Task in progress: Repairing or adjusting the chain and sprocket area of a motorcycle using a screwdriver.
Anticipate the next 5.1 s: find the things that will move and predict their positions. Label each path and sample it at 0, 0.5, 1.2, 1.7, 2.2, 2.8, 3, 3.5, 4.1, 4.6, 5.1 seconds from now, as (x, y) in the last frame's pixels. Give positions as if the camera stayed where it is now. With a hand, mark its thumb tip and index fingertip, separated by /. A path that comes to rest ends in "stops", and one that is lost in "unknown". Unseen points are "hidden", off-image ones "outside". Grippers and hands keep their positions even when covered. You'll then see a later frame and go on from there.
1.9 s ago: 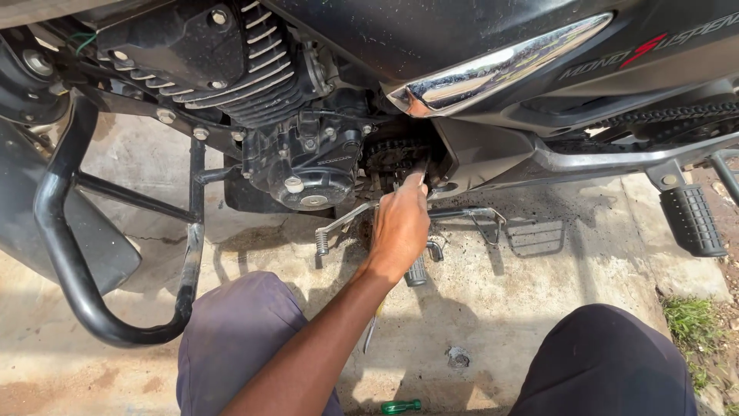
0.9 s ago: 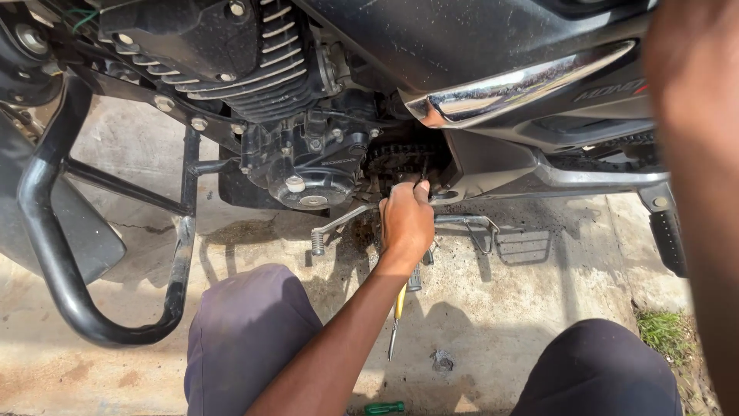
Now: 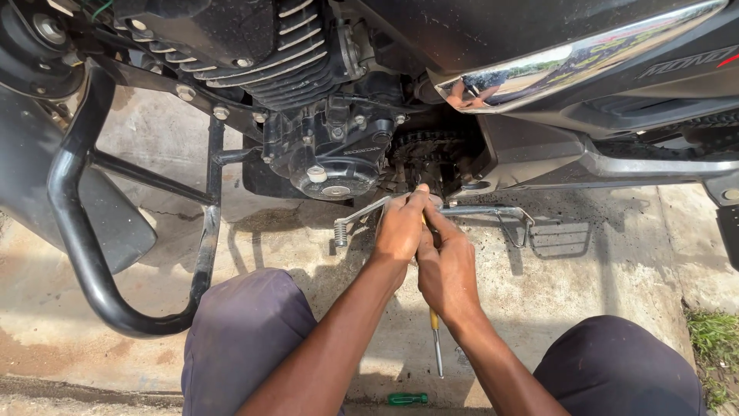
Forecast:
long yellow-sleeved screwdriver: (428, 266) (410, 265) (415, 268) (430, 264) (429, 265) (425, 266) (427, 261) (432, 265) (419, 260) (407, 260) (432, 251)
left hand: (424, 187)/(441, 204) (392, 181)/(414, 194) (416, 188)/(429, 206) (424, 170)/(436, 193) (412, 180)/(418, 205) (420, 176)/(426, 207) (423, 164)/(428, 202) (416, 171)/(428, 206) (404, 174)/(414, 204) (398, 187)/(410, 200) (406, 188)/(418, 203)
right hand: (424, 232)/(432, 201) (400, 226)/(403, 187) (415, 239)/(419, 208) (422, 219)/(426, 188) (422, 233)/(424, 197) (422, 229)/(425, 198) (421, 227)/(426, 192) (423, 228)/(423, 196) (414, 227)/(412, 196) (406, 232)/(408, 209) (419, 221)/(420, 199)

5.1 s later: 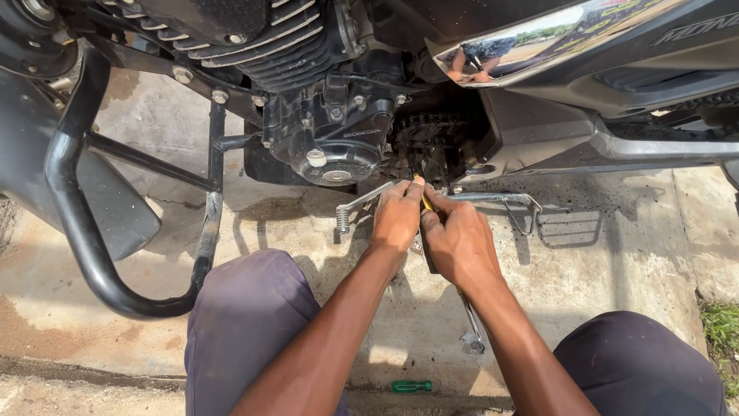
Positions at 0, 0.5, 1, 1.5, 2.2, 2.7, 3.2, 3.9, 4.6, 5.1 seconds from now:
long yellow-sleeved screwdriver: (443, 247) (437, 240) (416, 241) (403, 234) (400, 230) (422, 246) (420, 241) (407, 243) (426, 227) (420, 248)
left hand: (416, 183)/(429, 198) (409, 178)/(421, 199) (396, 173)/(413, 193) (388, 172)/(397, 198) (397, 175)/(408, 183) (358, 183)/(362, 174) (184, 218)/(144, 188) (198, 212)/(167, 196) (196, 212)/(165, 200) (193, 216)/(164, 203)
right hand: (429, 216)/(431, 194) (416, 208)/(419, 186) (404, 205)/(407, 181) (399, 203)/(403, 184) (404, 194)/(409, 181) (413, 204)/(413, 184) (407, 201)/(406, 186) (412, 182)/(400, 187) (422, 167)/(402, 179) (419, 168)/(409, 190)

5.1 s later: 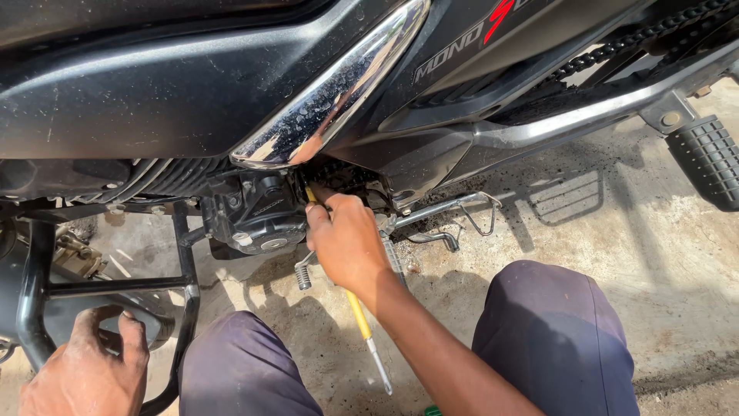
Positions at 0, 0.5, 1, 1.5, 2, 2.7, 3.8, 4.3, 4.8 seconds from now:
long yellow-sleeved screwdriver: (343, 277) (337, 286) (337, 267) (357, 279) (334, 288) (314, 285) (317, 297) (350, 313) (346, 249)
left hand: (132, 316)/(105, 312) (121, 313)/(97, 313) (111, 306)/(94, 306) (126, 298)/(107, 296) (129, 305)/(108, 304) (105, 320)/(95, 322) (116, 325)/(104, 322) (118, 328)/(105, 320) (111, 332)/(89, 320)
right hand: (315, 204)/(318, 225) (319, 222)/(321, 220) (319, 211)/(318, 218) (334, 227)/(338, 221) (334, 245)/(333, 241) (357, 220)/(370, 193) (375, 214)/(370, 208) (397, 286)/(408, 264) (392, 201)/(391, 197)

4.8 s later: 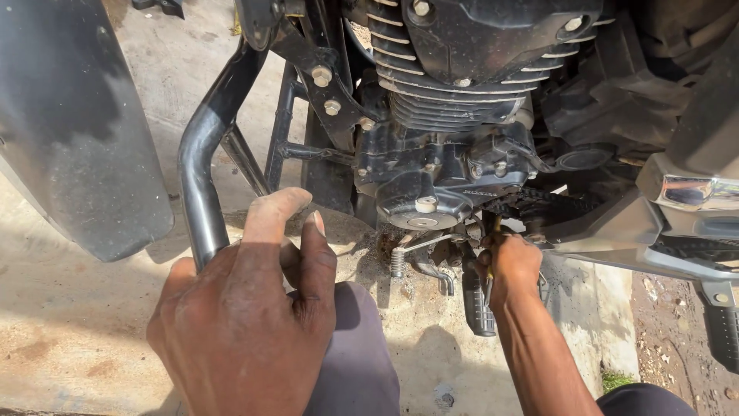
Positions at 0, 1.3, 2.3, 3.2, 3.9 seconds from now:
long yellow-sleeved screwdriver: (491, 272) (470, 271) hidden hidden (417, 317)
left hand: (310, 231)/(291, 199) (326, 218)/(307, 194) (253, 232)/(234, 229) (236, 275)/(285, 276) (381, 214)/(381, 205)
right hand: (503, 245)/(495, 239) (485, 236)/(485, 229) unknown

